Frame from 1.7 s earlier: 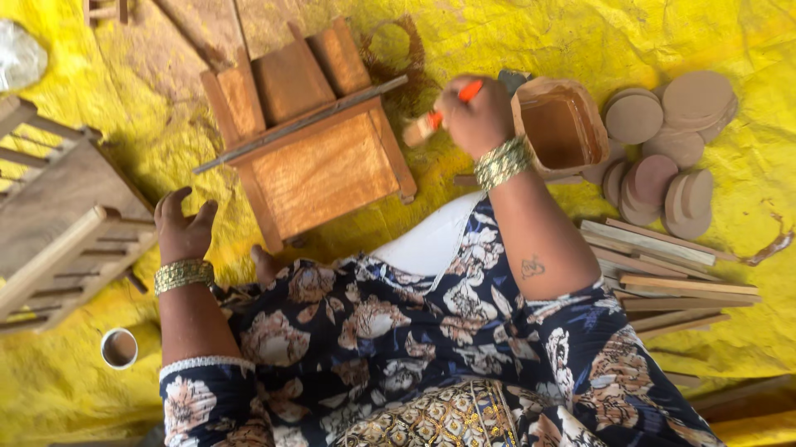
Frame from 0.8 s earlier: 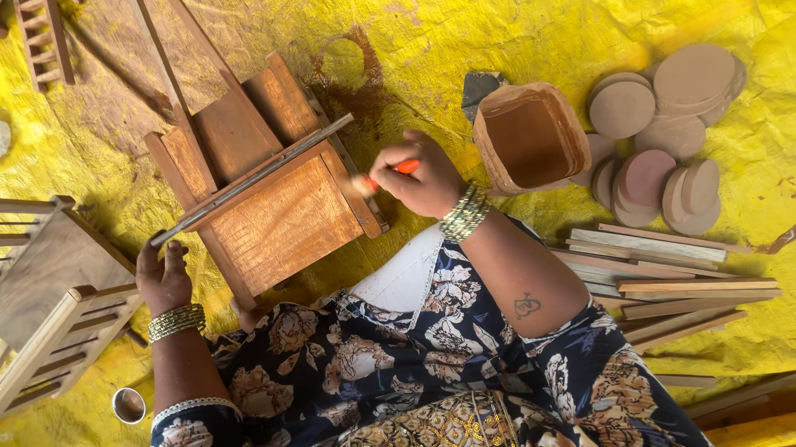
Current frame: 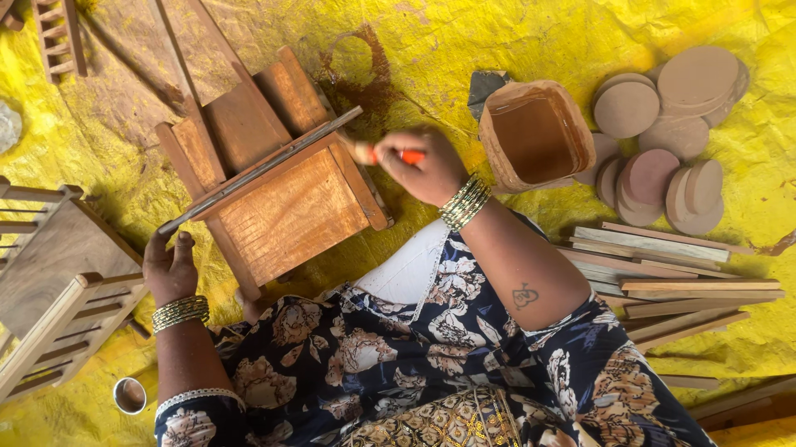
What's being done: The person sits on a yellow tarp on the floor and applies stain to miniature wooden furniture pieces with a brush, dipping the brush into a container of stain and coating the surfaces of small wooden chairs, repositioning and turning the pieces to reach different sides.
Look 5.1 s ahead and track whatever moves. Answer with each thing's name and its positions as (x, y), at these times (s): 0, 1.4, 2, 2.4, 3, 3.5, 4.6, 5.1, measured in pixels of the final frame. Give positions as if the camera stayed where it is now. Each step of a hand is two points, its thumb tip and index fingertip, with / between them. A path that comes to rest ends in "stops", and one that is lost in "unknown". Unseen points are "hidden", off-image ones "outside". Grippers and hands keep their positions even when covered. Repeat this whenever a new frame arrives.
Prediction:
orange-handled paintbrush: (386, 154) (402, 183) (407, 185) (402, 195) (374, 161) (367, 161) (384, 174) (367, 171)
left hand: (185, 230)/(173, 221) (209, 236)/(191, 227) (175, 234)/(155, 219) (166, 239)/(152, 226) (155, 239)/(138, 226) (151, 238)/(133, 223) (143, 238)/(125, 225) (144, 236)/(119, 221)
right hand: (382, 154)/(383, 161) (395, 178)/(403, 182) (398, 172)/(407, 185) (397, 188)/(401, 204) (366, 160)/(368, 168) (358, 157)/(362, 164) (372, 162)/(384, 184) (359, 170)/(359, 176)

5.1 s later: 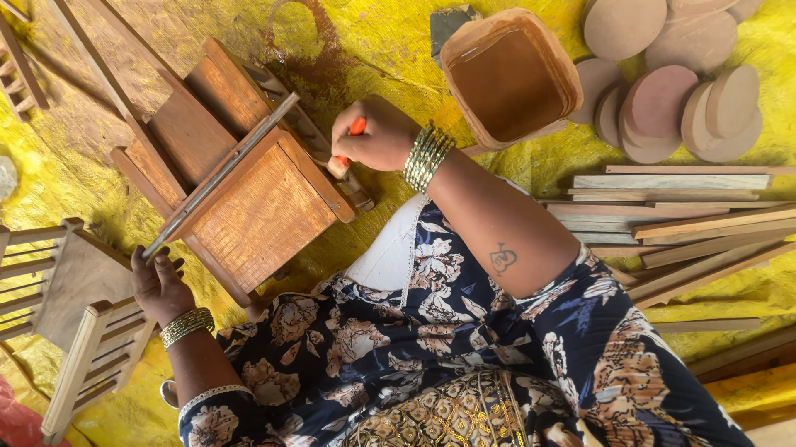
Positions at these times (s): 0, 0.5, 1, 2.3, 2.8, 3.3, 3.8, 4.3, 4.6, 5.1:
orange-handled paintbrush: (347, 145) (345, 142) (345, 139) (319, 57) (372, 32) (583, 57) (565, 66) (581, 62) (564, 70) (565, 77)
left hand: (159, 250)/(135, 240) (161, 250)/(134, 240) (162, 250)/(136, 239) (164, 252)/(149, 241) (212, 228)/(180, 220) (214, 207)/(192, 199) (182, 233)/(167, 224) (193, 232)/(180, 225) (214, 238)/(197, 233) (224, 240)/(214, 233)
right hand: (337, 146)/(339, 153) (343, 141)/(339, 150) (352, 144)/(343, 146) (310, 50)/(321, 58) (376, 41)/(371, 19) (585, 37)/(584, 17) (547, 58)/(559, 43) (581, 55)/(580, 47) (570, 65)/(564, 60) (574, 76)/(564, 69)

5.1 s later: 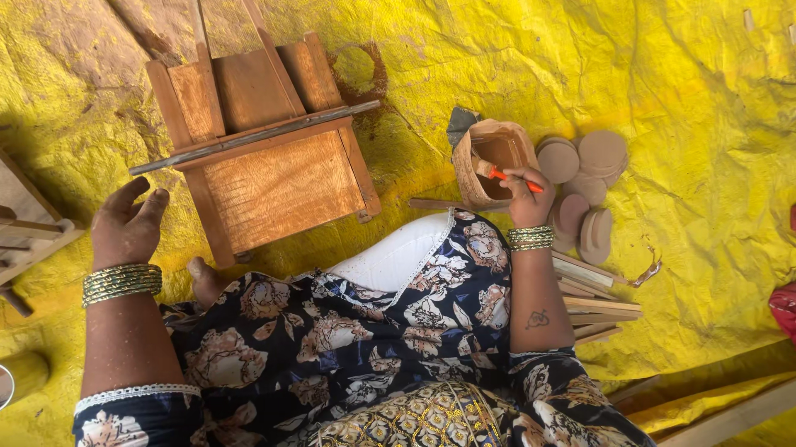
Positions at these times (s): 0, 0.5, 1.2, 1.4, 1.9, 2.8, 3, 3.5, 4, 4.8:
orange-handled paintbrush: (507, 178) (509, 178) (520, 173) (516, 175) (521, 162) (507, 163) (519, 133) (475, 65) (386, 63) (388, 85)
left hand: (163, 194)/(144, 184) (168, 193)/(148, 183) (169, 190)/(145, 179) (160, 191)/(118, 172) (172, 184)/(137, 166) (185, 172)/(141, 151) (189, 174)/(144, 150) (190, 177)/(140, 151) (167, 181)/(130, 162) (129, 187)/(117, 172)
right hand: (513, 179)/(508, 172) (516, 180)/(510, 173) (528, 171)/(525, 166) (522, 175)/(519, 169) (521, 166)/(523, 158) (515, 152)/(513, 145) (549, 141)/(543, 134) (523, 83)/(508, 74) (400, 50)/(395, 46) (406, 66)/(398, 67)

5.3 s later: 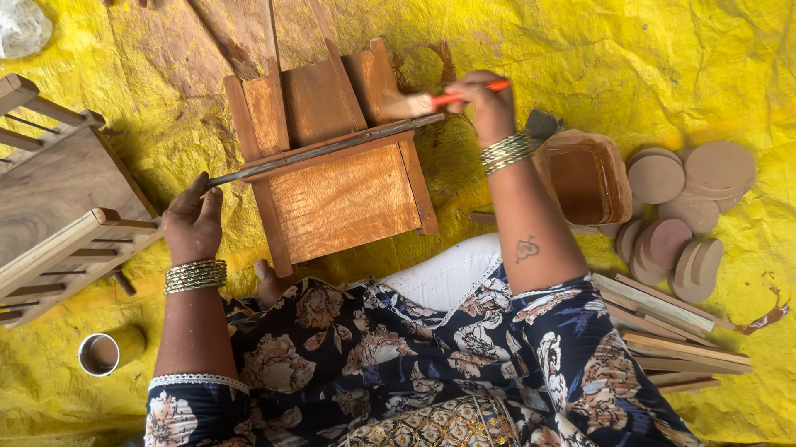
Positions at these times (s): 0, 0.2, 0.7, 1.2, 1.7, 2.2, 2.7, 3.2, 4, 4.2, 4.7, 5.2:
orange-handled paintbrush: (445, 99) (469, 68) (456, 99) (453, 96) (458, 77) (460, 82) (452, 89) (453, 89) (458, 91) (455, 72) (436, 65) (431, 46)
left hand: (217, 191)/(204, 175) (218, 190)/(205, 175) (219, 191)/(205, 175) (230, 179)/(217, 163) (235, 177)/(220, 161) (237, 176)/(220, 158) (241, 174)/(223, 156) (246, 170)/(224, 152) (247, 170)/(224, 152) (246, 178)/(225, 159) stops
right hand: (461, 73)/(453, 80) (489, 58)/(481, 57) (475, 84)/(465, 85) (456, 78)/(447, 81) (480, 64)/(463, 70) (467, 70)/(458, 76) (461, 69)/(452, 73) (460, 68)/(452, 75) (456, 69)/(458, 86) (475, 56)/(463, 67) (443, 62)/(441, 62) (428, 51)/(432, 43)

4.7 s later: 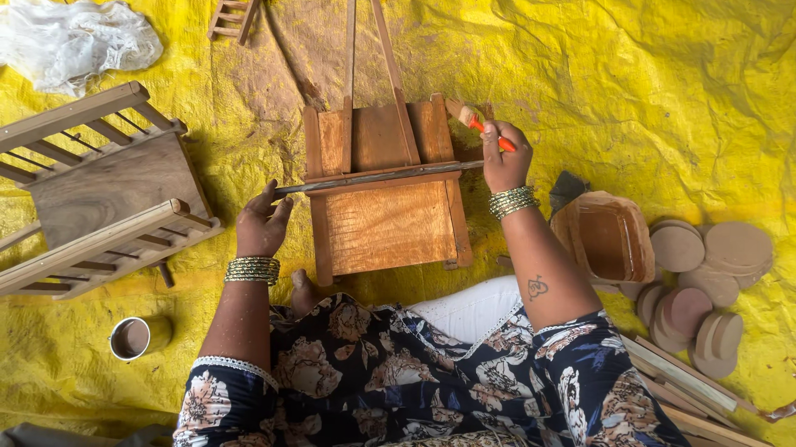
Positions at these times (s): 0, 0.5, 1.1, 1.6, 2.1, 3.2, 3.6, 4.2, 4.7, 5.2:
orange-handled paintbrush: (480, 127) (477, 111) (474, 122) (491, 131) (505, 146) (505, 144) (506, 143) (479, 153) (494, 134) (451, 135)
right hand: (487, 125)/(485, 125) (474, 115)/(478, 109) (474, 120)/(474, 120) (502, 121)/(499, 123) (521, 125)/(515, 131) (522, 117)/(512, 132) (516, 117)/(508, 136) (495, 130)/(490, 152) (513, 120)/(503, 137) (458, 142)/(462, 140)

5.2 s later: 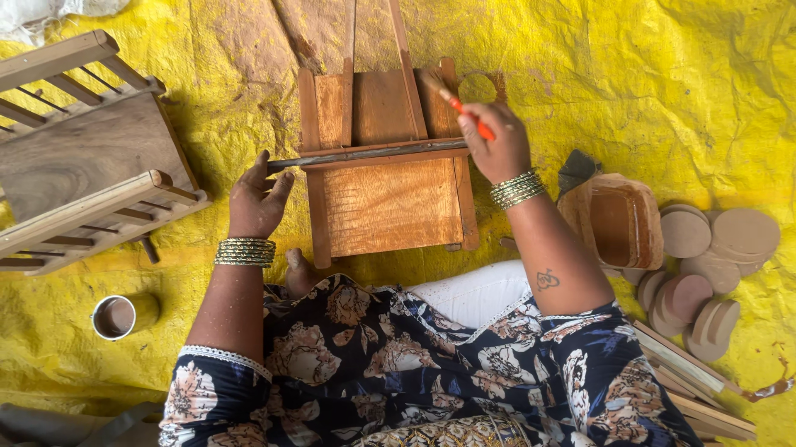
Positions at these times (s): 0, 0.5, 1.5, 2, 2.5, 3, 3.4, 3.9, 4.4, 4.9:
orange-handled paintbrush: (458, 106) (462, 108) (448, 154) (497, 141) (374, 195) (399, 188) (525, 153) (504, 138) (412, 84) (409, 74)
left hand: (291, 176)/(265, 152) (292, 175)/(265, 151) (300, 175)/(270, 150) (293, 178)/(276, 149) (294, 172)/(283, 152) (304, 162)/(291, 140) (305, 154)/(291, 134) (308, 153)/(288, 134) (305, 149)/(294, 135) (307, 146)/(297, 133)
right hand: (466, 114)/(469, 112) (463, 121)/(470, 112) (458, 143)/(459, 153) (506, 128)/(502, 138) (386, 216)/(389, 209) (406, 203)/(406, 197) (535, 150)/(534, 155) (523, 134)/(524, 135) (425, 38)/(424, 66) (403, 37)/(418, 61)

